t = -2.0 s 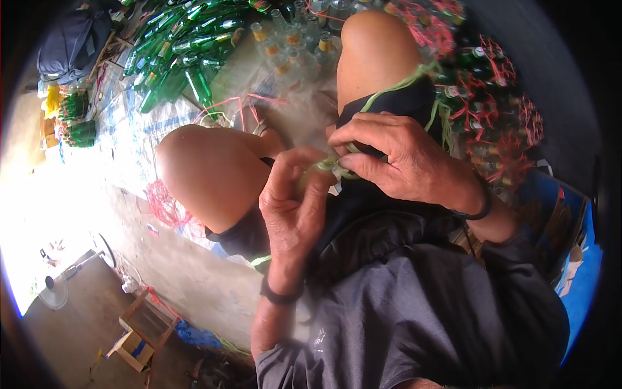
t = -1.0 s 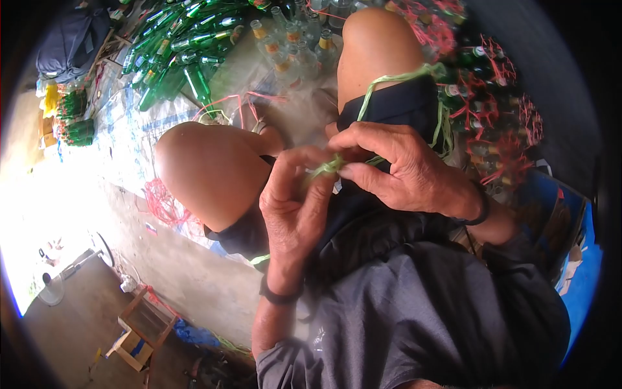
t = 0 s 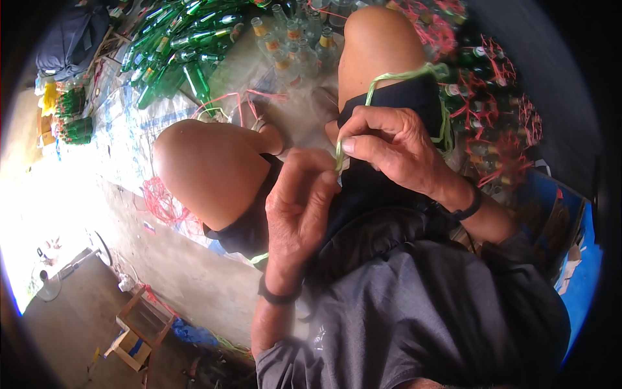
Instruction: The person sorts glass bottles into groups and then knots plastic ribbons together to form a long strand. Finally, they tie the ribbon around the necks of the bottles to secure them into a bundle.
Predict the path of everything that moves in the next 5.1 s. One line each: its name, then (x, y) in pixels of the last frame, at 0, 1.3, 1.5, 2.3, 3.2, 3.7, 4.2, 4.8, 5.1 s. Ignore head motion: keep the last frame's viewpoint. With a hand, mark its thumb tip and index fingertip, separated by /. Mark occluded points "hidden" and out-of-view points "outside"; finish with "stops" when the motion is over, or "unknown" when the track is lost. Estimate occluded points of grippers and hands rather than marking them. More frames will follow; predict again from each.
long green plastic ribbon with red end: (339, 158) (343, 165) (342, 169) (340, 172) (344, 194) (339, 180) (329, 154) (374, 121) (389, 97)
left hand: (330, 169)/(331, 163) (326, 174)/(326, 170) (336, 179)/(333, 175) (323, 173)/(322, 165) (331, 223)/(320, 212) (320, 204)/(313, 199) (304, 177)/(299, 155) (230, 193)/(228, 185) (156, 214)/(157, 203)
right hand: (353, 144)/(349, 143) (355, 154)/(352, 160) (351, 155)/(350, 163) (345, 145)/(352, 163) (347, 143)/(354, 158) (356, 125)/(350, 131) (356, 127)/(346, 124) (466, 48)/(450, 61) (498, 53)/(487, 65)

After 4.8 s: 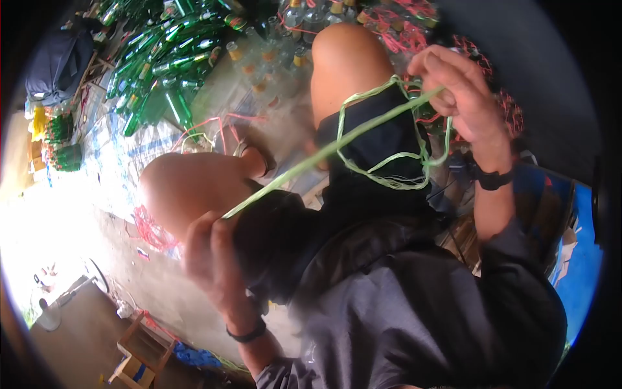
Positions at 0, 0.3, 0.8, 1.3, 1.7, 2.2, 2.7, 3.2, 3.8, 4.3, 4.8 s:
long green plastic ribbon with red end: (340, 143) (352, 119) (386, 93) (380, 97) (401, 126) (458, 179) (340, 141) (329, 220) (348, 179) (315, 228) (331, 198)
left hand: (213, 221)/(212, 213) (147, 243)/(147, 232) (115, 261)/(121, 254) (121, 271)/(101, 262) (115, 260)/(102, 254) (114, 241)/(101, 234) (117, 227)/(119, 213) (304, 218)/(305, 209) (269, 240)/(260, 238) (303, 243)/(291, 246) (299, 243)/(288, 243)
right hand: (428, 56)/(414, 71) (462, 55)/(453, 69) (500, 50)/(485, 49) (505, 61)/(496, 63) (533, 88)/(525, 91) unknown

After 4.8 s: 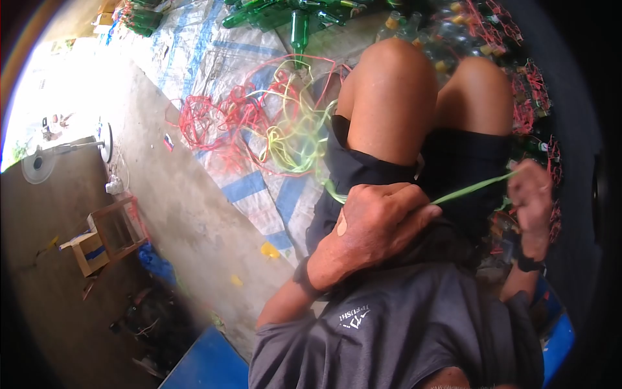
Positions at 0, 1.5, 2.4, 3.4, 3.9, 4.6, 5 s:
long green plastic ribbon with red end: (462, 193) (463, 210) (463, 186) (477, 185) (460, 202) (473, 187) (543, 231)
left hand: (430, 213)/(420, 207) (416, 213)/(398, 211) (415, 196)/(400, 189) (404, 169)/(387, 169) (452, 201)/(439, 196) (417, 184)/(413, 180) unknown
right hand: (523, 172)/(516, 182) (545, 202)/(543, 202) (543, 175)/(536, 186) (529, 193)/(538, 177) (470, 212)/(472, 212) (500, 198)/(506, 182) unknown

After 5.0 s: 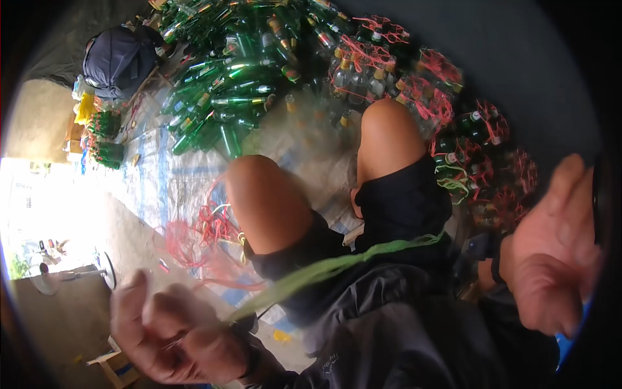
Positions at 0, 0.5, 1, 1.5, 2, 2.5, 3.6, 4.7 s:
long green plastic ribbon with red end: (335, 265) (368, 283) (403, 223) (405, 200) (365, 250) (389, 173) (404, 118) (389, 113)
left hand: (188, 324)/(130, 282) (176, 349)/(83, 279) (269, 266)/(193, 241) (305, 278)/(244, 307) (157, 386)/(107, 308) (343, 176)/(340, 170) (329, 146)/(327, 148) (316, 94)/(323, 100)
right hand: (541, 339)/(587, 236) (550, 352)/(580, 287) (545, 310)/(560, 243) (543, 291)/(550, 222) (426, 270)/(394, 158) (417, 162)/(413, 189) (427, 105)/(427, 115) (411, 122)/(408, 124)

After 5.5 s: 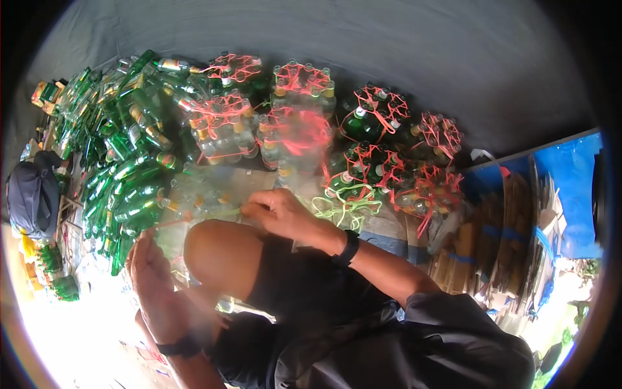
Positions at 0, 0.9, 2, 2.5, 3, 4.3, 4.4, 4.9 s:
long green plastic ribbon with red end: (224, 213) (216, 220) (203, 224) (205, 223) (190, 232) (202, 228) (203, 229) (200, 232)
left hand: (140, 231)/(147, 229) (138, 268)/(145, 269) (144, 280)/(149, 287) (145, 278)/(152, 286) (151, 284)/(164, 279) (166, 283)/(178, 281) (167, 280)/(178, 279) (168, 286)/(183, 285)
right hand: (247, 207)/(252, 210) (234, 224)/(241, 223) (235, 224)/(237, 223) (238, 221)/(239, 220) (238, 210)/(243, 216) (256, 200)/(253, 186) (257, 199)/(253, 185) (250, 202)/(246, 196)

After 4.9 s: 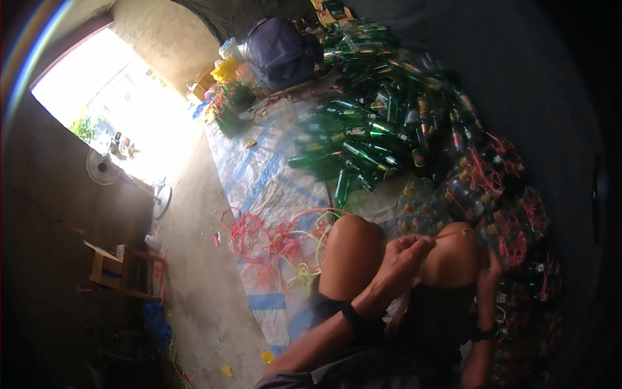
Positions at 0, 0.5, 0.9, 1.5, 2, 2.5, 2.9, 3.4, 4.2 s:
long green plastic ribbon with red end: (459, 232) (482, 221) (476, 192) (462, 174) (478, 170) (498, 213) (534, 207) (510, 178) (454, 184)
left hand: (429, 234)/(433, 244) (457, 192)/(460, 199) (439, 156)/(447, 152) (422, 131)/(425, 136) (439, 97)/(446, 106) (466, 42)/(460, 64) unknown
right hand: (483, 250)/(481, 244) (491, 248)/(487, 249) (491, 213)/(487, 218) (478, 193)/(475, 200) (488, 204)/(485, 209) (480, 269)/(482, 260) (493, 279)/(494, 262) (513, 238)/(508, 238) (473, 194)/(471, 198)

